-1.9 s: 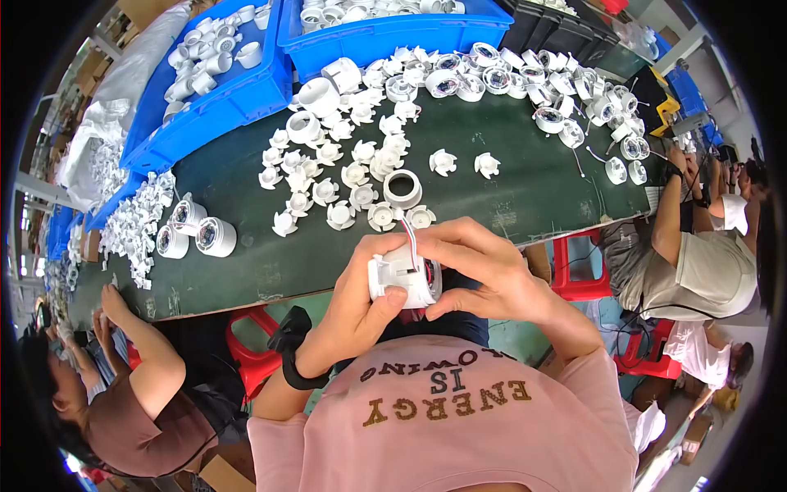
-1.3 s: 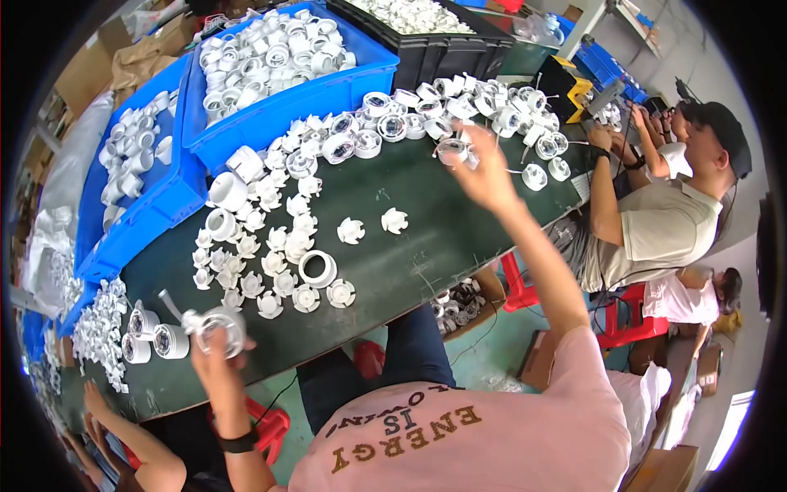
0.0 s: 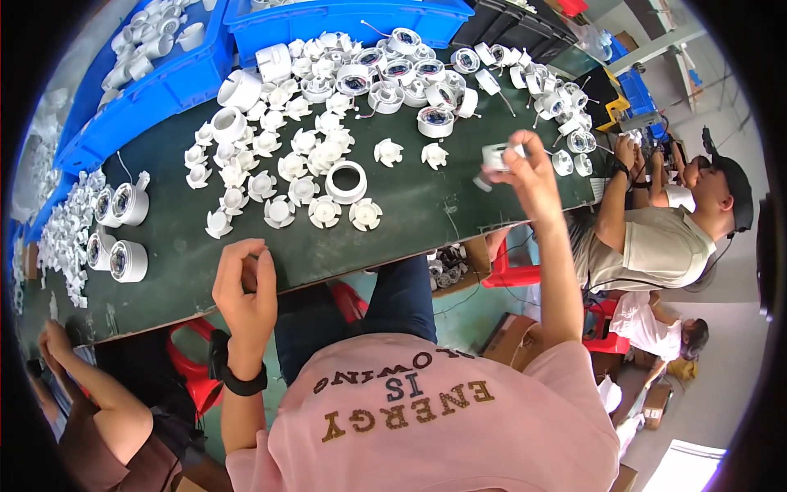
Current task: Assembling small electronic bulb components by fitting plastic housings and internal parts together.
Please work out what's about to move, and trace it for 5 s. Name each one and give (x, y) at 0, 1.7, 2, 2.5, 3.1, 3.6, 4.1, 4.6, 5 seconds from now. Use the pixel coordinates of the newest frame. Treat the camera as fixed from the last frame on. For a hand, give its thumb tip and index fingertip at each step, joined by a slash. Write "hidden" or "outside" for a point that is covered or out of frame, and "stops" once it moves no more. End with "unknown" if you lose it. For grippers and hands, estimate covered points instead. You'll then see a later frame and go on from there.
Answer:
round wired motor module: (502, 160) (310, 236) (246, 238) (214, 242) (286, 261) (301, 278) (289, 235) (423, 166) (423, 180)
white plastic fan blade: (434, 155) (335, 262) (294, 246) (262, 222) (306, 248) hidden hidden hidden hidden
white plastic ring sleeve: (228, 123) (228, 123) (228, 123) (266, 155) (327, 238) (332, 260) (306, 227) (401, 152) (388, 173)
white cup housing with grille: (240, 89) (240, 89) (240, 89) (240, 89) (240, 89) (240, 89) (240, 89) (235, 92) (278, 138)
left hand: (265, 253)/(263, 244) (313, 234)/(314, 194) (240, 231)/(262, 201) (211, 219)/(239, 210) (275, 232)/(294, 217) (291, 264)/(299, 228) (284, 212)/(294, 205) (259, 96)/(206, 103) (289, 149)/(263, 102)
right hand: (500, 154)/(500, 144) (322, 212)/(322, 192) (261, 95)/(247, 78) (269, 159)/(278, 166) (327, 267)/(307, 208) (325, 288)/(323, 226) (322, 262)/(324, 200) (438, 136)/(392, 150) (418, 178)/(394, 146)

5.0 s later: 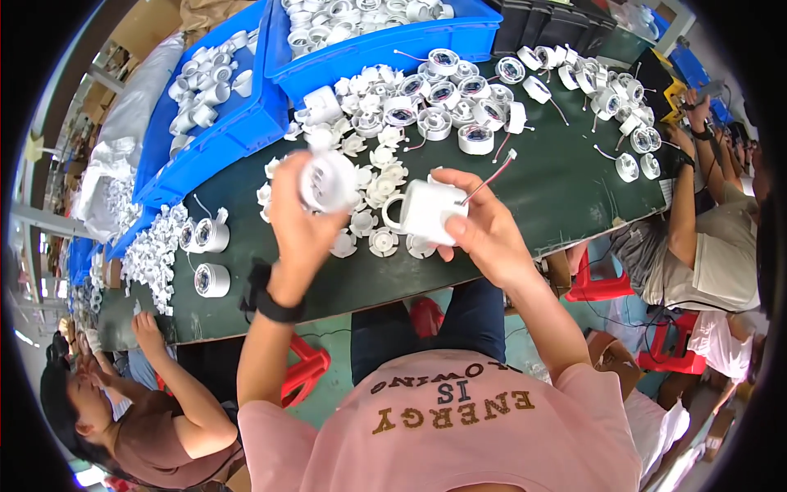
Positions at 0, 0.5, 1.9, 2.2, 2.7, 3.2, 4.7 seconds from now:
round wired motor module: (453, 215) (401, 286) (246, 256) (229, 253) stops
white cup housing with grille: (327, 182) (373, 290) (252, 257) (238, 255) stops
round wired motor module: (476, 139) (476, 139) (475, 129) (454, 162) (441, 170) (397, 255) (358, 293)
white plastic fan blade: (289, 253) (289, 253) (289, 253) (289, 253) (291, 251) (398, 271) (377, 283)
white plastic ring sleeve: (396, 213) (396, 213) (396, 213) (396, 213) (396, 213) (396, 213) (392, 279)
left hand: (340, 190)/(305, 154) (344, 270)/(365, 248) (229, 251)/(242, 251) (269, 275)/(247, 260) (318, 266)/(294, 249) (351, 283)/(378, 262) (340, 256)/(375, 262)
right hand: (447, 214)/(430, 180) (395, 323)/(390, 252) (460, 140)/(487, 123) (464, 166)/(457, 135) (449, 176)/(442, 144) (407, 252)/(394, 204) (394, 303)/(382, 251)

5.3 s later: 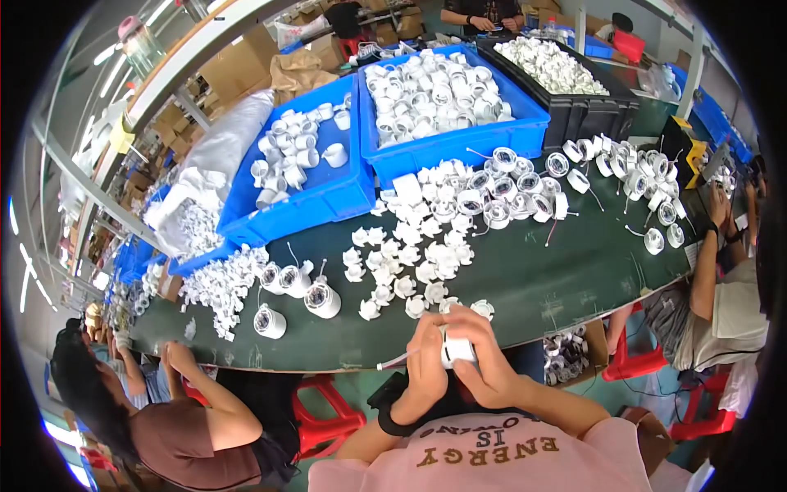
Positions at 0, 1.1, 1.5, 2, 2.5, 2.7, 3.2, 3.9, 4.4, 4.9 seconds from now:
round wired motor module: (440, 348) (503, 239) (502, 245) (493, 251) (530, 248) stops
white plastic ring sleeve: (460, 348) (497, 230) (499, 238) (483, 242) (519, 253) stops
white cup housing with grille: hidden hidden (248, 175) (302, 154) (442, 268) (464, 302) (475, 323) (459, 334) (424, 338) (411, 342)
short wire with white connectors: hidden hidden hidden hidden (407, 235) (428, 259) (436, 295) (470, 305) (464, 322) (426, 350)
left hand: (431, 329)/(450, 324) (269, 177)/(266, 174) (254, 171)/(247, 177) (278, 140)/(286, 151) (414, 235)/(422, 239) (432, 261)/(441, 261) (446, 291)/(447, 285) (434, 340)/(441, 301) (441, 356)/(414, 312) (422, 360)/(402, 320)
right hand: (456, 366)/(450, 331) (495, 253)/(504, 213) (495, 265)/(510, 223) (485, 269)/(489, 227) (529, 273)/(520, 234) (543, 267)/(528, 229) (478, 369)/(482, 288) (455, 370)/(461, 304) (471, 355)/(478, 305) (447, 364)/(424, 331)

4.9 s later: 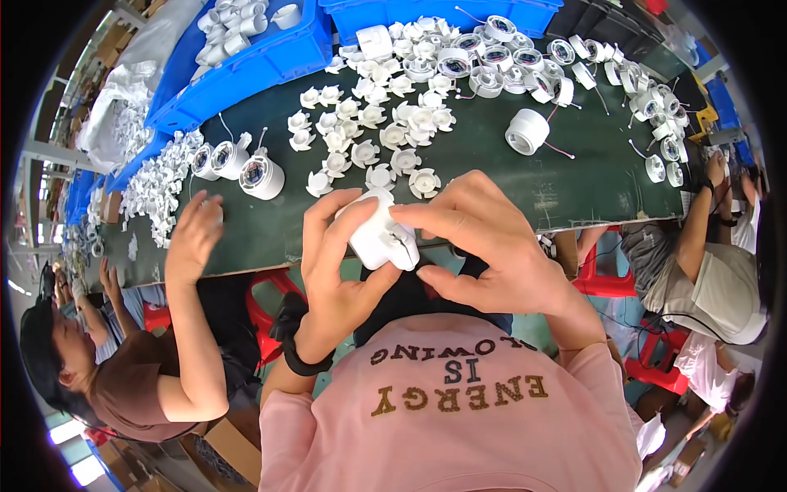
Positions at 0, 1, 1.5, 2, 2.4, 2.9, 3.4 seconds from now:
white cup housing with grille: (380, 232) (371, 255) (383, 261) (401, 279) (397, 260) (414, 256) (396, 224)
short wire with white connectors: (402, 244) (402, 251) (411, 255) (389, 214) (385, 186) (440, 174) (346, 168)
left hand: (394, 256)/(368, 201) (356, 282)/(358, 214) (363, 288)/(375, 216) (353, 272)/(417, 244) (350, 242)/(402, 218) (373, 215)/(429, 229) (368, 226)/(403, 191)
right hand: (430, 265)/(403, 218) (426, 257)/(421, 235) (411, 271)/(409, 238) (392, 214)/(397, 210) (382, 172)/(381, 175) (415, 210)/(393, 206) (538, 135)/(547, 102)

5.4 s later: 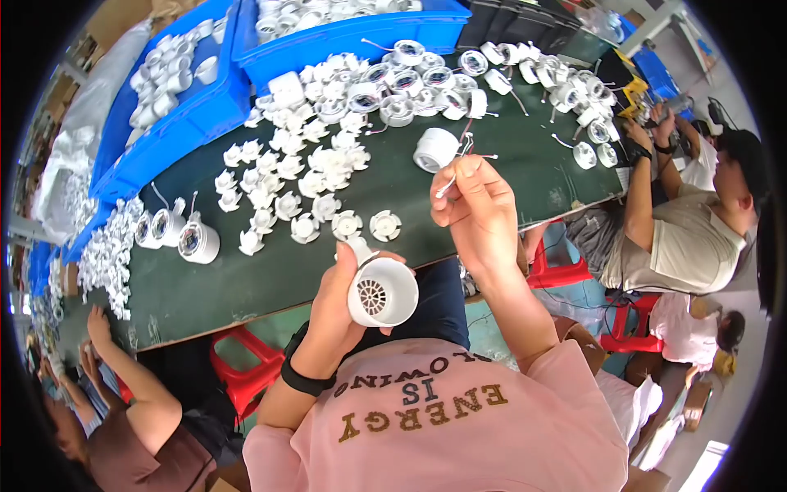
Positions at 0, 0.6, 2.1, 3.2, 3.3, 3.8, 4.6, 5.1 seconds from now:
round wired motor module: (443, 145) (443, 145) (443, 145) (443, 145) (443, 145) (433, 138) (348, 253) (333, 285)
white plastic ring sleeve: (432, 154) (432, 154) (432, 154) (432, 154) (432, 154) (420, 146) (334, 267) (327, 287)
white cup housing with grille: (382, 292) (402, 287) (397, 276) (366, 238) (363, 251) (339, 267) (308, 286) (294, 299)
short wire with white connectors: (457, 162) (506, 160) (584, 189) hidden hidden hidden hidden hidden
left hand: (341, 238)/(405, 261) (345, 239)/(401, 259) (358, 235)/(393, 247) (323, 225)/(362, 218) (322, 236)/(362, 225) (308, 258)/(332, 233) (278, 271)/(313, 250) (273, 307)/(292, 263)
right hand: (468, 162)/(450, 176) (502, 166)/(485, 170) (571, 171)/(576, 177) (533, 117)/(531, 109) (497, 160)/(497, 150) (419, 133)/(458, 134) (365, 264)/(327, 229) (354, 314)/(329, 246)

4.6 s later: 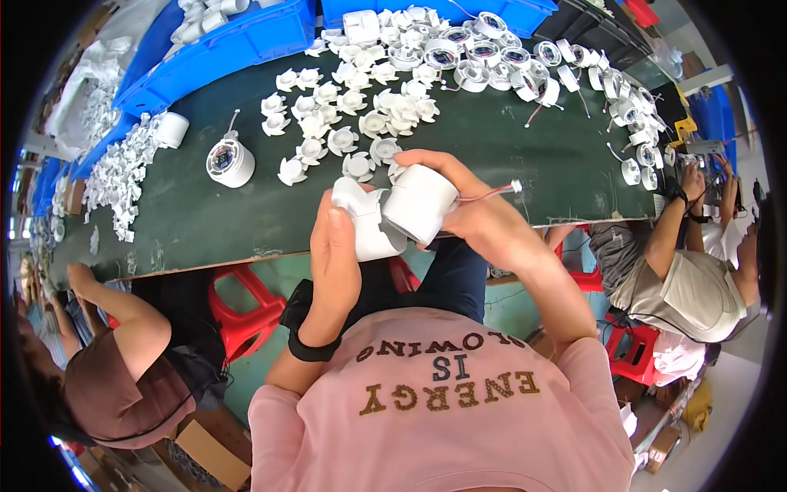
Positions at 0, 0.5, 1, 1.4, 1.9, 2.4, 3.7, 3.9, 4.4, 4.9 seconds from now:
round wired motor module: (434, 196) (405, 229) (392, 254) (386, 268) (372, 242) (273, 265) (151, 224) (147, 219) (142, 224) (142, 224)
white plastic ring sleeve: (412, 208) (392, 230) hidden hidden hidden hidden hidden hidden hidden hidden
white cup housing with grille: (371, 225) (360, 235) (356, 257) (356, 269) (340, 241) (265, 254) (161, 225) (156, 219) (152, 224) (152, 224)
round wired motor module: (548, 92) (548, 92) (548, 92) (548, 92) (548, 92) (548, 92) (548, 92) (548, 92) (568, 131) (451, 149)
left hand: (329, 204)/(367, 190) (321, 243)/(343, 199) (315, 294)/(335, 214) (331, 312)/(342, 228) (331, 272)/(312, 211) (284, 259)/(257, 235) (147, 219)/(132, 247) (156, 216)/(129, 221) (361, 229)/(349, 208) (412, 220)/(406, 186)
right hand: (436, 214)/(396, 169) (407, 267)/(395, 188) (389, 297)/(381, 211) (382, 317)/(378, 222) (366, 280)/(374, 200) (378, 265)/(368, 215) (471, 201)/(471, 180) (558, 120)/(566, 95) (558, 129)/(572, 116) (455, 164)/(444, 134)

